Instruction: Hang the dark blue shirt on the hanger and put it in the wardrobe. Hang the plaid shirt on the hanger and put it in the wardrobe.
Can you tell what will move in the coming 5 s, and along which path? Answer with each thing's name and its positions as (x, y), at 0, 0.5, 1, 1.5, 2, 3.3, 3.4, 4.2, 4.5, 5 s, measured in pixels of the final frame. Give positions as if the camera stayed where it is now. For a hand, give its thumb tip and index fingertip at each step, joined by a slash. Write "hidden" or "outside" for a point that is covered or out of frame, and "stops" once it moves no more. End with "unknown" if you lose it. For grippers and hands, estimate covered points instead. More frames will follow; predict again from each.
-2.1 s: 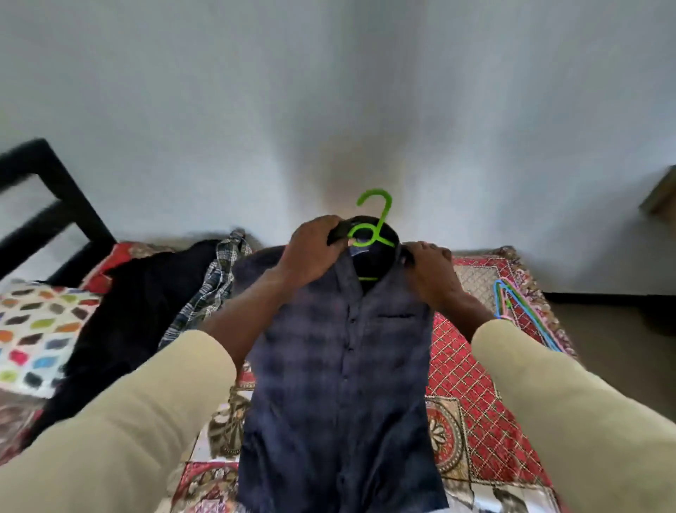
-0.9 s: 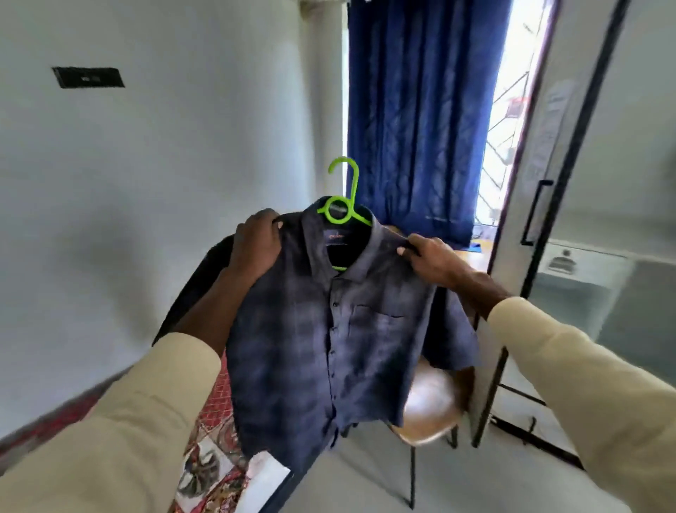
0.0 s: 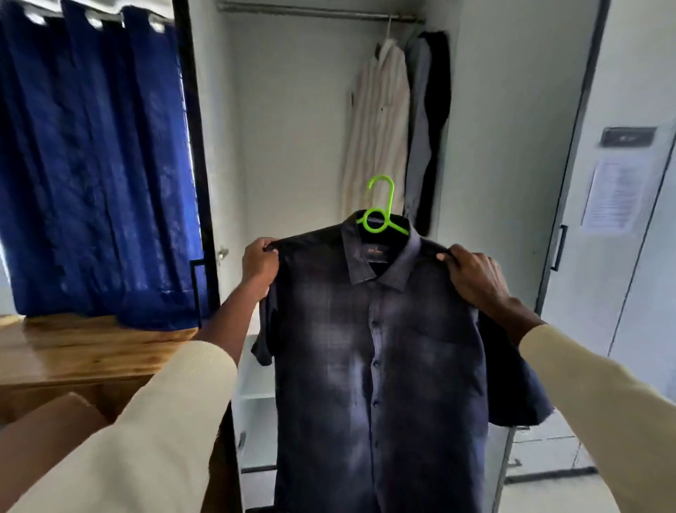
dark blue shirt: (378, 370) (347, 226) (349, 155) (357, 127) (365, 130) (391, 197) (391, 197) hidden hidden hidden
green plastic hanger: (377, 219) (362, 139) (363, 64) (376, 31) (362, 40) hidden hidden hidden hidden hidden
left hand: (274, 255)/(279, 244) (285, 163)/(284, 161) (323, 117)/(315, 110) (351, 88)/(349, 73) (346, 99)/(344, 88) (315, 255)/(313, 256) (314, 295)/(312, 297) outside outside unknown
right hand: (442, 255)/(451, 260) (408, 169)/(413, 167) (390, 82)/(394, 82) (387, 43)/(391, 38) (371, 43)/(379, 36) (339, 244)/(335, 242) (339, 277)/(334, 275) outside outside unknown

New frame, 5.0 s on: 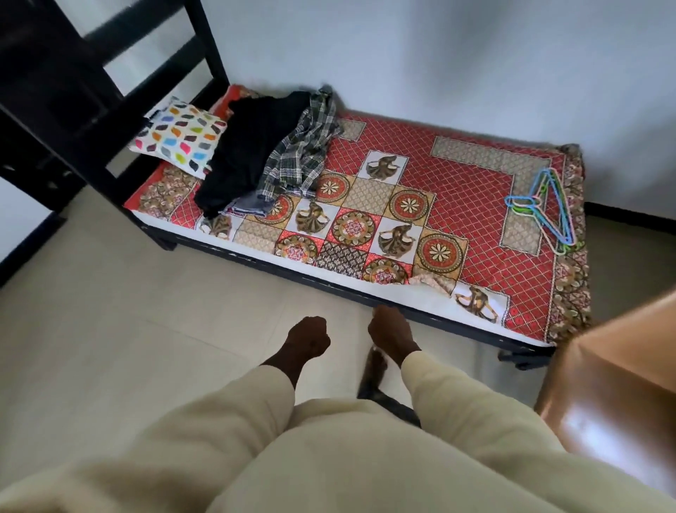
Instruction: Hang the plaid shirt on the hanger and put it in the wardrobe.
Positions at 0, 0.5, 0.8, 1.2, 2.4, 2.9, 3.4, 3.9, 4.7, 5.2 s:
plaid shirt: (301, 148) (301, 148) (301, 148) (301, 148) (305, 140) (302, 154) (292, 134) (321, 157) (315, 117) (326, 120)
left hand: (319, 334)/(320, 333) (302, 206)/(301, 206) (278, 165)/(278, 165) (283, 144)/(278, 147) (289, 125)/(284, 135) (295, 137)/(298, 141) (273, 62)/(274, 68) (309, 27)/(315, 10) outside outside
right hand: (379, 322)/(376, 322) (365, 195)/(363, 194) (333, 157)/(336, 152) (307, 138)/(312, 137) (299, 139)/(297, 138) (285, 171)/(291, 176) (317, 103)/(322, 78) (319, 6)/(319, 10) (325, 23)/(342, 31) outside

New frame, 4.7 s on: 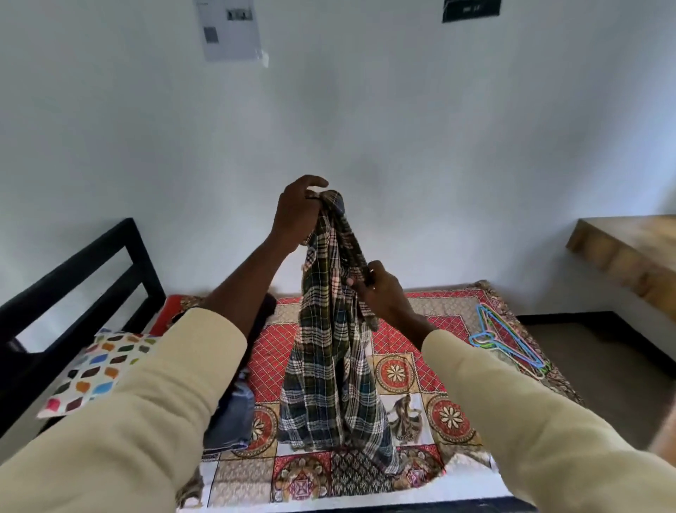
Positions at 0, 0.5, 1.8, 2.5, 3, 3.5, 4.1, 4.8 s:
plaid shirt: (333, 344) (341, 344) (363, 352) (360, 361) (362, 392) (379, 350) (372, 358) (377, 364)
left hand: (315, 206)/(328, 187) (279, 232)/(268, 214) (339, 270)/(334, 248) (320, 292)/(312, 285) (314, 328)/(308, 341) (338, 309)/(330, 313) (340, 314)/(328, 310) (358, 350)/(356, 342)
right hand: (353, 280)/(365, 281) (382, 234)/(356, 208) (413, 261)/(413, 243) (418, 268)/(423, 269) (430, 335)/(439, 340) (408, 295)/(407, 302) (390, 312)/(393, 311) (388, 349)/(387, 344)

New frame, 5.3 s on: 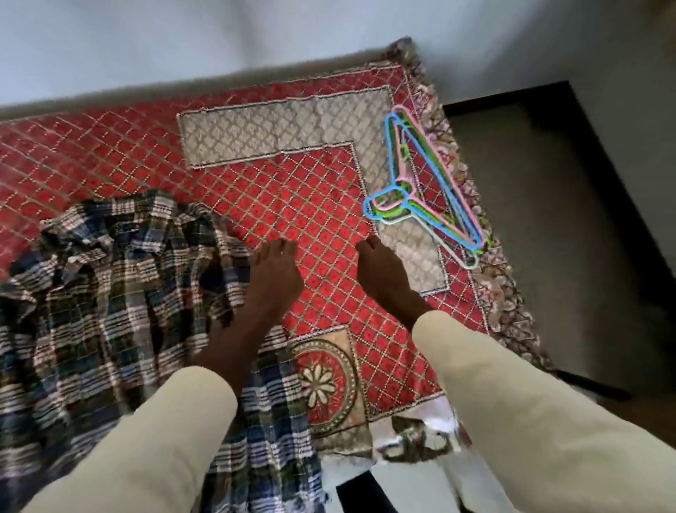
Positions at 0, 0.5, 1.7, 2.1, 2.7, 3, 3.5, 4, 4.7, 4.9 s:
plaid shirt: (132, 344) (132, 344) (132, 344) (132, 344) (135, 382) (145, 374) (144, 359) (166, 361) (166, 357) (157, 360)
blue plastic hanger: (417, 190) (417, 190) (148, 262) (75, 245) (38, 233) (47, 244) (138, 212) (178, 213) stops
left hand: (290, 270)/(290, 246) (383, 243)/(380, 217) (89, 255)/(71, 234) (59, 240)/(61, 259) outside outside (85, 185)/(90, 191) (142, 187)/(142, 182) (105, 266)/(79, 253) (41, 249)/(45, 249)
right hand: (368, 263)/(363, 253) (443, 236)/(440, 230) (189, 251)/(192, 256) (41, 298)/(41, 303) (147, 226)/(164, 238) (152, 228)/(177, 217) (179, 177)/(171, 161) (166, 189)/(172, 176) (159, 185)/(168, 190) (159, 189)/(162, 192)

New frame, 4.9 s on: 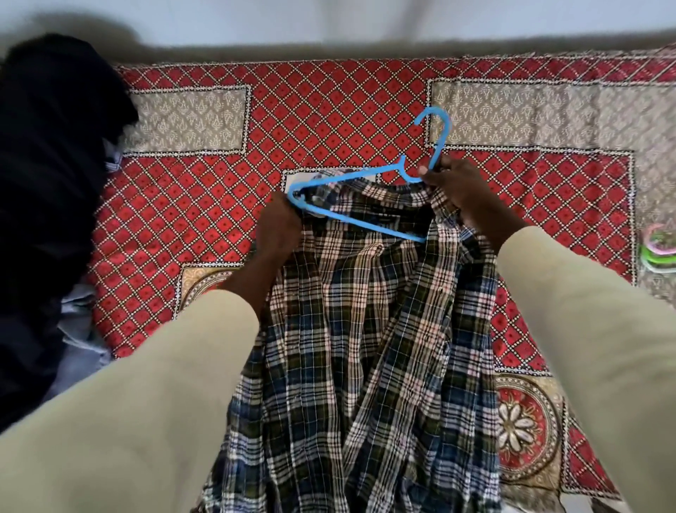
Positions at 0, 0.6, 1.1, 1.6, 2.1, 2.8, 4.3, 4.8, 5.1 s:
plaid shirt: (364, 344) (365, 344) (360, 332) (365, 292) (355, 301) (359, 308) (354, 348) (350, 345) (350, 344)
blue plastic hanger: (401, 195) (387, 184) (387, 198) stops
left hand: (288, 203)/(286, 202) (377, 247)/(380, 231) (320, 317)/(313, 333) (291, 458)/(269, 441) outside outside (362, 222)/(362, 216) (361, 210)/(361, 211) (364, 206)/(361, 212)
right hand: (419, 171)/(420, 174) (386, 166)/(396, 177) (381, 323)/(385, 327) (329, 483)/(332, 475) outside outside (383, 230)/(386, 221) (383, 227)/(383, 219) (403, 238)/(400, 229)

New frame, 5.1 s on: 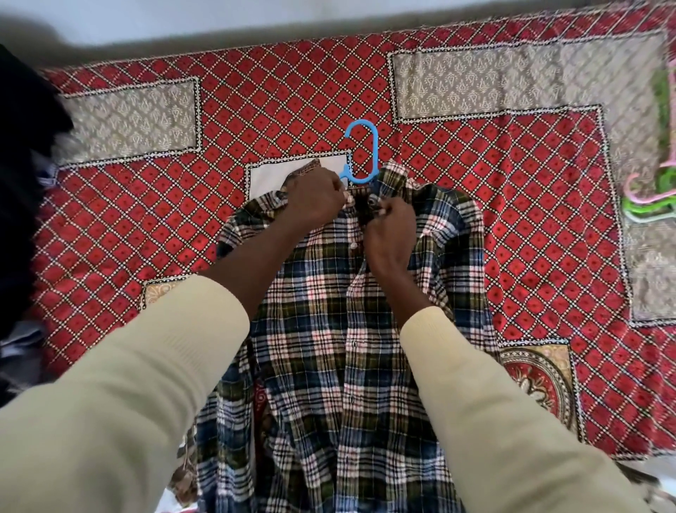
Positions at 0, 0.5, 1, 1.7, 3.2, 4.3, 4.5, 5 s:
plaid shirt: (344, 344) (344, 345) (342, 346) (342, 347) (345, 352) (345, 346) (346, 346) (344, 329)
blue plastic hanger: (361, 181) (361, 181) (361, 181) (361, 181) (361, 181) (361, 181) (361, 181) (334, 158)
left hand: (338, 190)/(337, 197) (343, 212)/(338, 215) (342, 205)/(339, 210) (349, 198)/(337, 203) (356, 200)/(333, 200) (330, 179)/(326, 177) (326, 188)/(319, 184) (300, 153)/(296, 147)
right hand: (385, 219)/(381, 210) (368, 216)/(373, 213) (378, 210)/(370, 214) (373, 221)/(372, 207) (362, 212)/(358, 212) (371, 218)/(371, 227) (392, 214)/(386, 200) (401, 214)/(412, 170)

